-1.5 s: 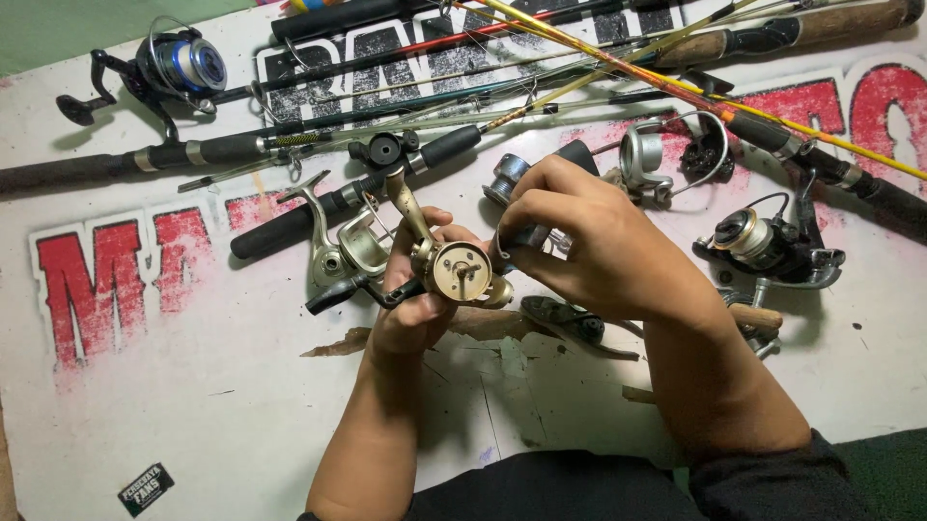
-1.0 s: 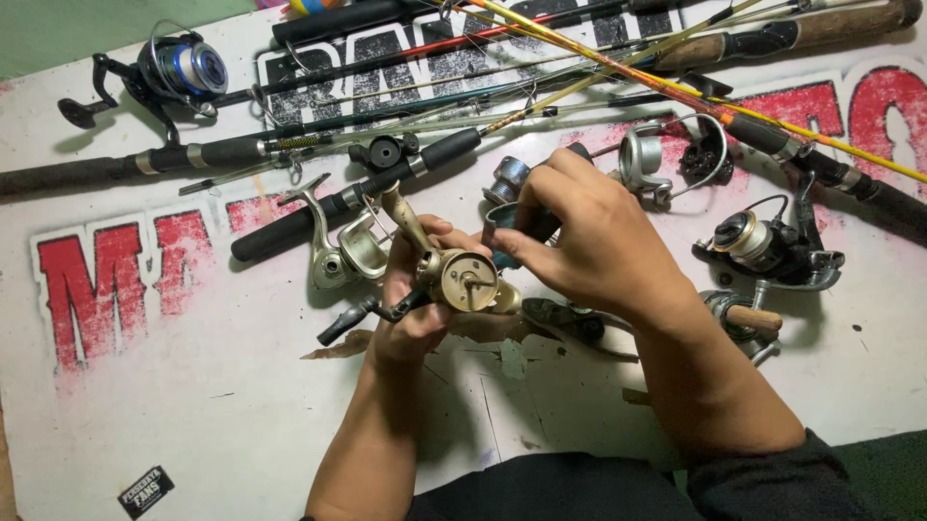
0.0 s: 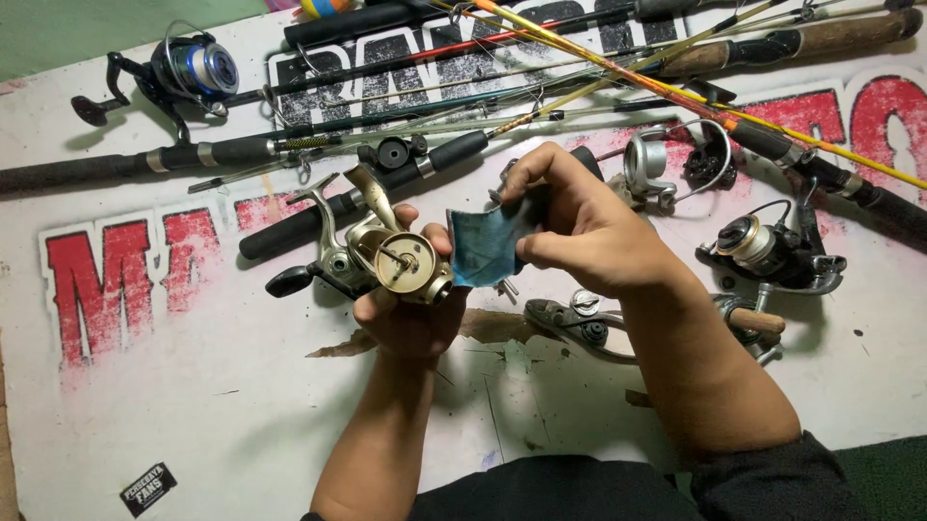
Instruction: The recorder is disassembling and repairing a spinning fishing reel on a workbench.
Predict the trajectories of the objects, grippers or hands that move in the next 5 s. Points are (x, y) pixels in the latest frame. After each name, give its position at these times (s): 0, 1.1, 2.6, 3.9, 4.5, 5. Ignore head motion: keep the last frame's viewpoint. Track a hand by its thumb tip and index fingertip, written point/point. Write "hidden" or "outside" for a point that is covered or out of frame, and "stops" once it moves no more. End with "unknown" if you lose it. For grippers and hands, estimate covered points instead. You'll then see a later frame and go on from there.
gold spinning reel body: (398, 260) (412, 265) (465, 270) (467, 281) (465, 270) (449, 264)
blue-green sandpaper piece: (488, 243) (474, 208) (531, 273) (535, 271) (528, 264) (597, 216)
left hand: (386, 290)/(412, 213) (413, 291)/(397, 221) (497, 304)/(455, 235) (463, 309)/(465, 234) (471, 299)/(454, 227) (451, 299)/(434, 220)
right hand: (515, 244)/(511, 196) (467, 244)/(480, 171) (542, 273)/(523, 246) (511, 281)/(501, 236) (517, 274)/(489, 239) (578, 230)/(578, 192)

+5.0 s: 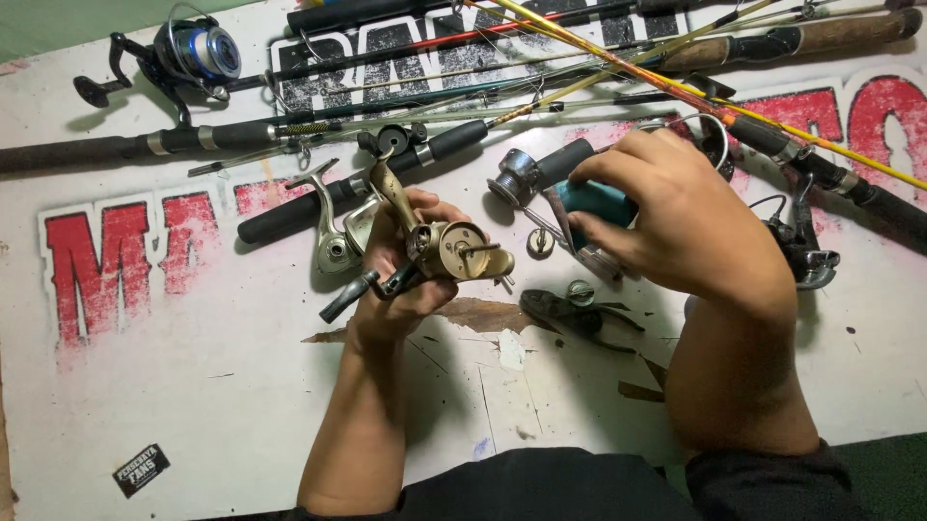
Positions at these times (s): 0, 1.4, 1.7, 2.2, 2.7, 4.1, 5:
gold spinning reel body: (445, 249) (450, 241) (453, 241) (443, 232) (442, 247) (481, 267) (470, 265)
blue-green sandpaper piece: (594, 207) (565, 249) stops
left hand: (446, 284)/(432, 205) (436, 276)/(446, 205) (436, 271)/(450, 207) (439, 269)/(428, 202) (454, 289)/(413, 216) (479, 311)/(459, 225) (479, 299)/(440, 231)
right hand: (575, 221)/(576, 182) (511, 266)/(507, 248) (516, 268)/(502, 247) (516, 250)/(519, 234) (519, 250)/(540, 262) (502, 305)/(497, 242) (523, 299)/(512, 231)

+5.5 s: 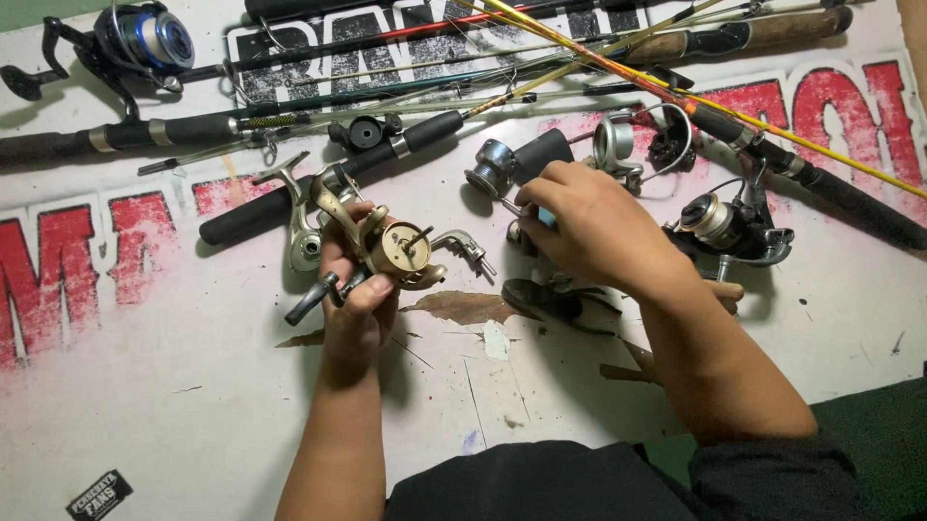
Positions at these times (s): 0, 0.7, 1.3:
gold spinning reel body: (392, 249) (379, 262) (374, 270)
detached metal crank handle: (463, 246) (429, 245) (431, 225)
left hand: (386, 288)/(355, 205) (360, 293)/(358, 211) (358, 294)/(359, 221)
right hand: (531, 225)/(533, 209) (480, 261)/(471, 238) (478, 236)/(460, 202)

